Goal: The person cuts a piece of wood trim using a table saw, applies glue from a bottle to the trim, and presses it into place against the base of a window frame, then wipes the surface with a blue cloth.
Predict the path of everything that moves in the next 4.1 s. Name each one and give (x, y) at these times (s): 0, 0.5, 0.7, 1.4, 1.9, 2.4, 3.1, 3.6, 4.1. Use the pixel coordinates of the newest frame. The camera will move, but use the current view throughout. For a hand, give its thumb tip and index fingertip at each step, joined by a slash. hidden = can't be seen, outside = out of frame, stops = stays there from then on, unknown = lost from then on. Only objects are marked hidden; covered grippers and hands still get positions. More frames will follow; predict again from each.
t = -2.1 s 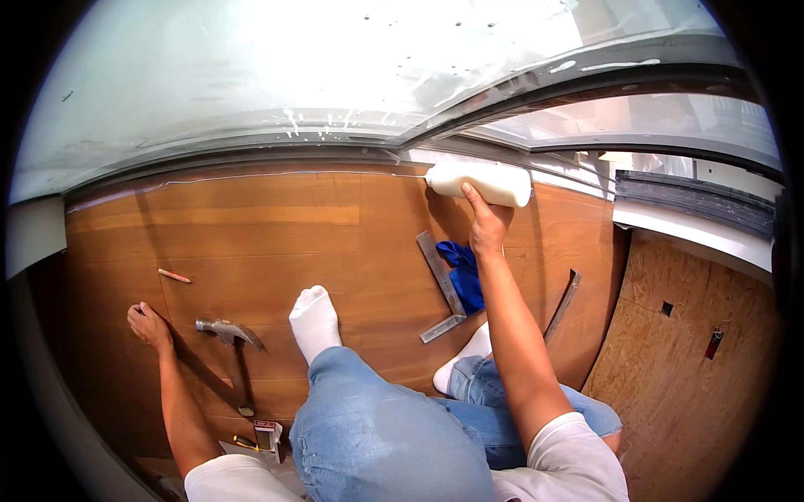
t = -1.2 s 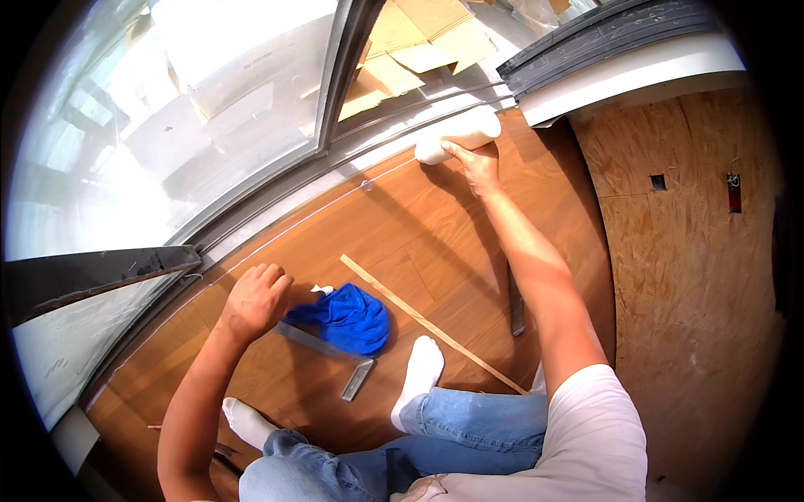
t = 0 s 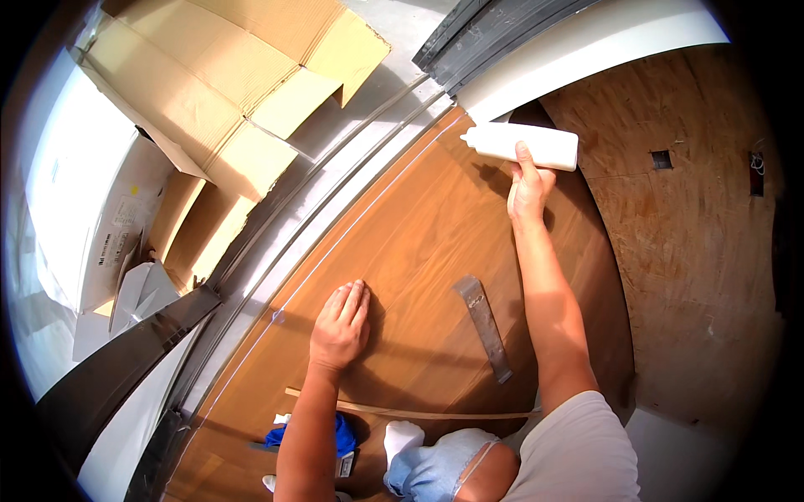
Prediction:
white glue bottle: (523, 144) (544, 219) stops
right hand: (521, 146)/(524, 135) (531, 218)/(501, 225) (515, 232)/(493, 235) (446, 160)/(429, 141) (425, 182)/(409, 163) (415, 195)/(395, 179) (456, 155)/(439, 134) (473, 130)/(465, 110) (455, 148)/(442, 130)

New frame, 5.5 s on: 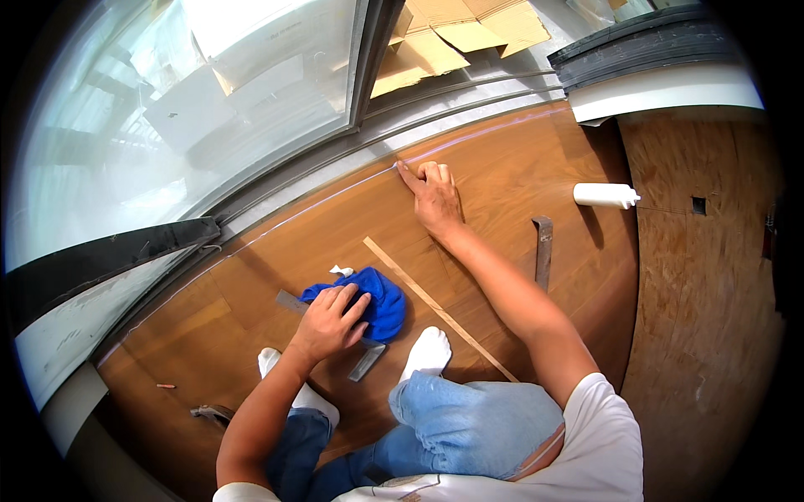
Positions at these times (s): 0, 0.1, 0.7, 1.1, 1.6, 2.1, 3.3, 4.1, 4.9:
blue cloth: (369, 302) (368, 302) (386, 330) (292, 404) (208, 389) (217, 365) stops
left hand: (361, 324)/(369, 297) (368, 328)/(375, 300) (364, 336)/(366, 326) (272, 400)/(273, 393) (200, 398)/(197, 391) (222, 374)/(212, 369) (223, 373)/(212, 368) (226, 372)/(213, 367) (230, 371)/(215, 366)
right hand: (421, 186)/(399, 166) (412, 189)/(390, 170) (405, 182)/(391, 159) (370, 210)/(351, 190) (372, 203)/(367, 174) (335, 232)/(327, 200) (372, 206)/(376, 179) (253, 274)/(242, 247) (236, 279)/(227, 255)

